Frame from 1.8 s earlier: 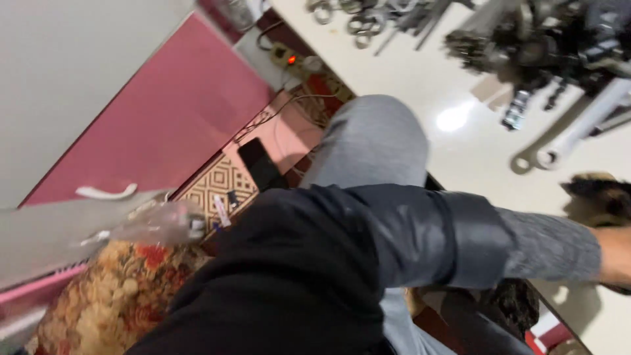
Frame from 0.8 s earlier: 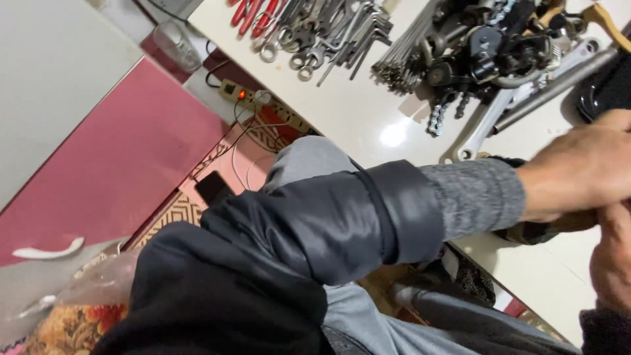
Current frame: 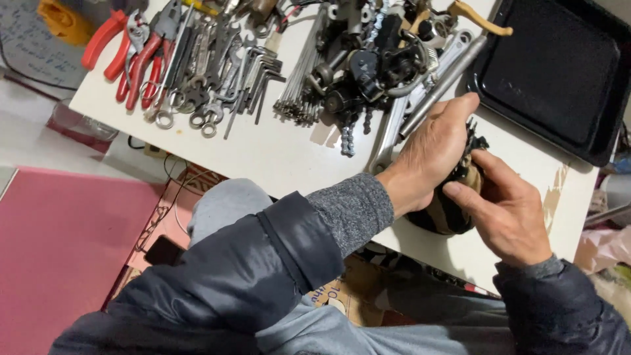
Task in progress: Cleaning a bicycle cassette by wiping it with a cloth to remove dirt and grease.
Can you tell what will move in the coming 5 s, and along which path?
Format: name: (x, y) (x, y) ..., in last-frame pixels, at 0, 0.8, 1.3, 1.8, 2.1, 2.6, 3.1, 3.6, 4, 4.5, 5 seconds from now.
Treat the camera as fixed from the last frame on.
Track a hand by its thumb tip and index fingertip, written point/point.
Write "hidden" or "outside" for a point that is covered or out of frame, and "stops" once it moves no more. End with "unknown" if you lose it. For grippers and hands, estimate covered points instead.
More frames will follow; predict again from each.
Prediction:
bicycle cassette: (467, 146) (459, 149) (471, 151) (453, 147) (454, 149) (471, 170) (477, 165) (492, 169) (475, 167) (477, 163) (454, 144)
black and tan striped cloth: (454, 202) (482, 203) (459, 208) (468, 205) (465, 203) (463, 203) (464, 196) (465, 210) (470, 207) (456, 213) (467, 204)
left hand: (466, 96)/(471, 136) (465, 99)/(495, 109) (477, 124)/(496, 111) (452, 105)/(485, 104) (461, 110)/(484, 108) (495, 140)/(496, 124) (492, 136)/(502, 113) (513, 132)/(530, 164) (489, 133)/(520, 140) (488, 135)/(518, 132) (453, 98)/(487, 103)
right hand: (452, 196)/(462, 153) (527, 184)/(539, 168) (455, 212)/(455, 165) (491, 197)/(510, 174) (492, 194)/(487, 182) (451, 194)/(444, 188) (452, 193)/(455, 175) (458, 207)/(463, 200) (456, 207)/(468, 196) (477, 192)/(491, 223) (499, 197)/(494, 179)

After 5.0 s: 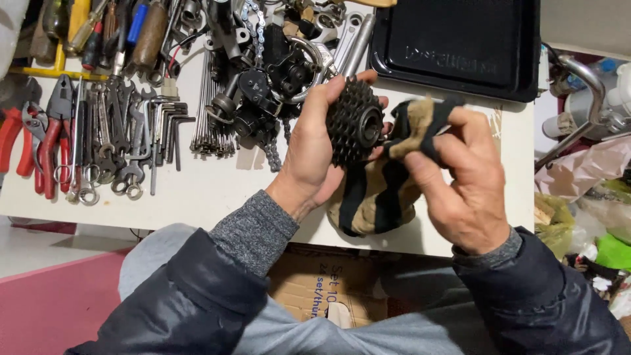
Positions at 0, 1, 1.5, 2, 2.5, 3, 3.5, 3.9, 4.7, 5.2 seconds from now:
bicycle cassette: (356, 123) (373, 135) (370, 138) (386, 112) (380, 147) (375, 150) (392, 143) (400, 126) (388, 148) (392, 148)
black and tan striped cloth: (386, 177) (379, 197) (375, 199) (386, 194) (370, 207) (366, 211) (370, 208) (376, 217) (362, 208) (366, 209)
left hand: (332, 82)/(375, 72) (363, 102)/(394, 96) (354, 100)/(396, 92) (384, 125)/(406, 78) (382, 111)/(406, 108) (373, 113)/(389, 123) (390, 110)/(405, 107) (421, 137)/(433, 91) (385, 117)/(401, 130) (391, 124)/(412, 106)
right hand: (412, 161)/(403, 146) (403, 182)/(378, 174) (406, 188)/(392, 183) (408, 174)/(374, 142) (398, 184)/(381, 186) (394, 171)/(389, 173) (411, 176)/(392, 167) (406, 183)/(391, 166) (395, 177)/(391, 171) (407, 186)/(383, 168)

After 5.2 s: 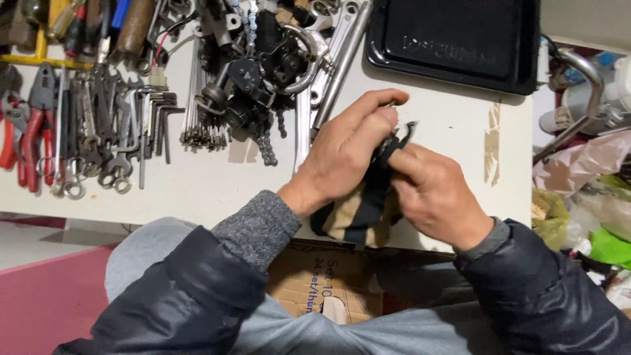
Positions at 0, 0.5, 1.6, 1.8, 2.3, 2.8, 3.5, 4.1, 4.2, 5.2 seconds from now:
bicycle cassette: (386, 141) (349, 126) (325, 103) (328, 106) (366, 112) (427, 38) outside outside outside outside
black and tan striped cloth: (361, 204) (359, 193) (352, 197) (350, 196) (311, 126) stops
left hand: (386, 117)/(407, 98) (329, 81)/(368, 84) (297, 61)/(342, 46) (306, 62)/(346, 54) (354, 65)/(387, 65) (380, 42)/(372, 74) (407, 89)/(403, 98) (395, 115)/(396, 118) (394, 120)/(394, 120) (371, 118)/(376, 130)
right hand: (403, 180)/(378, 162) (404, 167)/(376, 139) (378, 180)/(389, 180) (366, 177)/(389, 174) (344, 172)/(370, 63) (404, 82)/(429, 29) outside outside outside (346, 49)/(345, 30)

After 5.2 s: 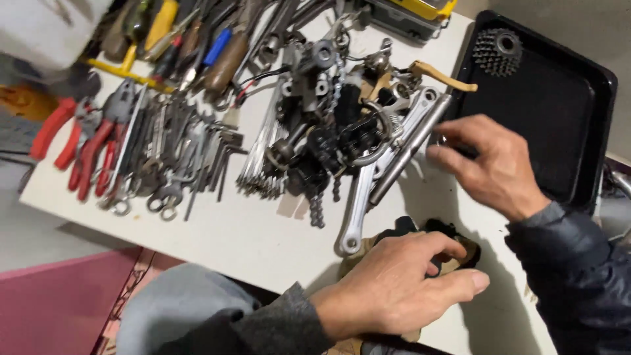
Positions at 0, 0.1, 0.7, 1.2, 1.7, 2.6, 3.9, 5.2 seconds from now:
black gear shifter: (324, 148) (324, 148) (324, 148) (355, 130) (437, 88) hidden hidden hidden
black metal bicycle part: (362, 135) (362, 135) (362, 135) (362, 135) (362, 135) (372, 135) (437, 104) hidden
curved metal brake shoe: (378, 138) (378, 138) (378, 138) (378, 138) (378, 138) (378, 138) (378, 138) (423, 61)
left hand: (475, 283)/(455, 262) (467, 278)/(450, 254) (425, 303)/(409, 287) (421, 311)/(397, 302) (425, 314)/(401, 306) (429, 318)/(407, 305) stops
right hand: (435, 153)/(439, 134) (423, 161)/(427, 142) (356, 179)/(331, 116) (364, 154)/(334, 104) (432, 122)/(440, 57) (371, 165)/(359, 116) (426, 89)/(456, 78) (427, 94)/(435, 86)

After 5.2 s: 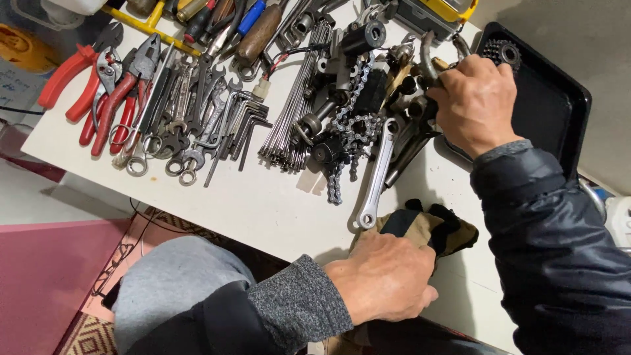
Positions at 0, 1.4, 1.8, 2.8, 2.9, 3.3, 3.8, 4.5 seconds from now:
black derailleur with round pulley: (327, 154) (331, 151) (350, 140) (378, 128) hidden hidden hidden hidden
bicycle chain: (348, 143) (348, 143) (348, 143) (348, 143) (348, 143) (348, 134) (349, 135) (365, 109)
left hand: (431, 291)/(410, 279) (418, 294)/(399, 288) (413, 296)/(396, 290) (407, 288)/(394, 287) (406, 288)/(393, 287) (400, 288)/(391, 287) (399, 281)/(392, 282) (405, 278)/(396, 277)
right hand: (436, 89)/(444, 83) (336, 168)/(334, 127) (344, 151)/(348, 122) (374, 141)/(381, 114) (364, 147)/(372, 113) (369, 148)/(369, 113) (380, 52)/(386, 42) (406, 47)/(408, 36)

